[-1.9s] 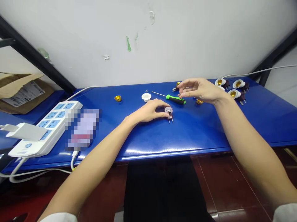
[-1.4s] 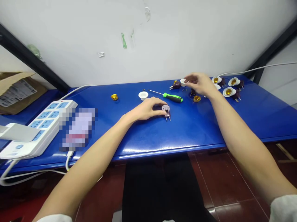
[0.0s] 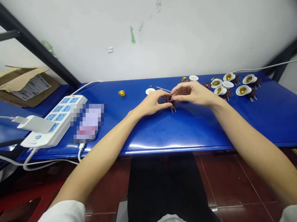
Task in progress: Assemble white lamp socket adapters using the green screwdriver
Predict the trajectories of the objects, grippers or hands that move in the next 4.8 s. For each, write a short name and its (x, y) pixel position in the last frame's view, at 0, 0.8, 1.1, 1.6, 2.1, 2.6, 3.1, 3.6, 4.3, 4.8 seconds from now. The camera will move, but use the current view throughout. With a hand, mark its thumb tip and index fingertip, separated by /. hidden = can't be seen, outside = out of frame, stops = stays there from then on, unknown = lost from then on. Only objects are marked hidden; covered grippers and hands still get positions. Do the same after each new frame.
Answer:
dark brown two-pin plug base: (171, 102) (171, 106) (171, 106) (171, 105) (173, 106) stops
left hand: (173, 105)/(174, 99) (144, 63)/(162, 67) (149, 67)/(164, 65) (169, 103)/(172, 90) (174, 109)/(175, 103) (174, 108)/(175, 101) (174, 108)/(175, 103) stops
right hand: (172, 101)/(170, 96) (175, 91)/(175, 88) (172, 95)/(172, 92) (170, 101)/(169, 97) (171, 103)/(169, 100) (172, 102)/(171, 100) (172, 102)/(170, 100) (170, 105)/(172, 99) (169, 108)/(172, 100) (171, 106)/(172, 100)

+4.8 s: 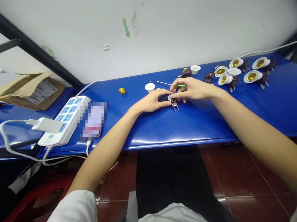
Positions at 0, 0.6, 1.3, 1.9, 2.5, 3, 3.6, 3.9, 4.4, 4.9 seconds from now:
white plastic socket cup: (150, 87) (149, 87) (165, 85) (173, 96) stops
gold threaded metal shell: (211, 86) (211, 86) (211, 86) (211, 86) (211, 86) (211, 86) (210, 87) (193, 83) (173, 95) (172, 95)
left hand: (174, 104)/(176, 97) (158, 79)/(158, 71) (166, 92)/(167, 72) (174, 104)/(183, 87) (172, 103)/(181, 88) (175, 104)/(182, 89) (173, 106)/(177, 86) (172, 107)/(176, 88) (174, 103)/(175, 93) (173, 106)/(172, 89)
right hand: (170, 100)/(171, 94) (211, 52)/(211, 51) (186, 75)/(187, 74) (176, 107)/(169, 95) (174, 107)/(169, 97) (175, 108)/(167, 95) (209, 91)/(209, 88) (192, 89)/(193, 82) (172, 101)/(172, 94) (172, 108)/(166, 94)

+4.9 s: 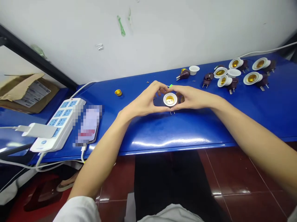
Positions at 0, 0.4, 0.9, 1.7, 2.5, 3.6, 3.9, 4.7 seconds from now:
left hand: (171, 111)/(170, 93) (172, 108)/(168, 93) (166, 110)/(167, 104) (168, 111)/(168, 105) (168, 112)/(167, 107) (168, 111)/(168, 107) (168, 111)/(168, 108) (169, 112)/(168, 105)
right hand: (171, 112)/(164, 97) (166, 108)/(165, 101) (167, 108)/(163, 101) (168, 109)/(167, 102) stops

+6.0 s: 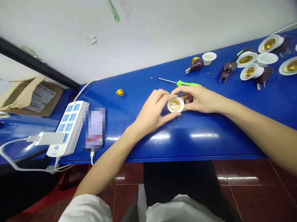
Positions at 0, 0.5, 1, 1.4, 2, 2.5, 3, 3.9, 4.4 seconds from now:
left hand: (180, 114)/(178, 98) (180, 116)/(174, 102) (179, 116)/(176, 108) (179, 116)/(173, 110) (179, 115)/(174, 101) (178, 115)/(173, 109) (178, 114)/(176, 109) (178, 115)/(174, 110) (179, 114)/(175, 101)
right hand: (174, 113)/(169, 100) (175, 116)/(169, 103) (174, 113)/(172, 105) stops

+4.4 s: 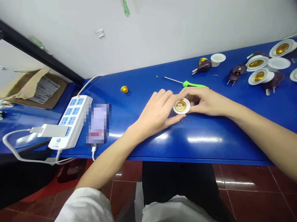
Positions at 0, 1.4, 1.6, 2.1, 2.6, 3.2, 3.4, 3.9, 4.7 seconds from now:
left hand: (183, 114)/(181, 100) (183, 115)/(178, 110) (184, 116)/(179, 110) (183, 116)/(178, 110) (183, 115)/(178, 106) (184, 115)/(177, 110) stops

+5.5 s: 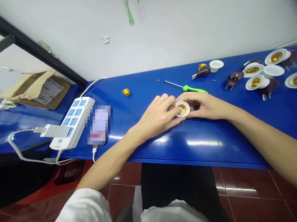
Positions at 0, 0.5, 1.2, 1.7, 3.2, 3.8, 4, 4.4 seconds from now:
left hand: (184, 119)/(177, 112) (184, 118)/(178, 110) (184, 119)/(177, 113) (184, 119)/(179, 108) (183, 118)/(178, 109) (184, 119)/(178, 109) (185, 119)/(178, 110) (185, 116)/(180, 103)
right hand: (181, 119)/(174, 108) (181, 119)/(174, 107) (181, 118)/(174, 108) (181, 118)/(173, 108) (181, 118)/(174, 109) (181, 119)/(173, 107) (181, 120)/(172, 106) (196, 113)/(182, 88)

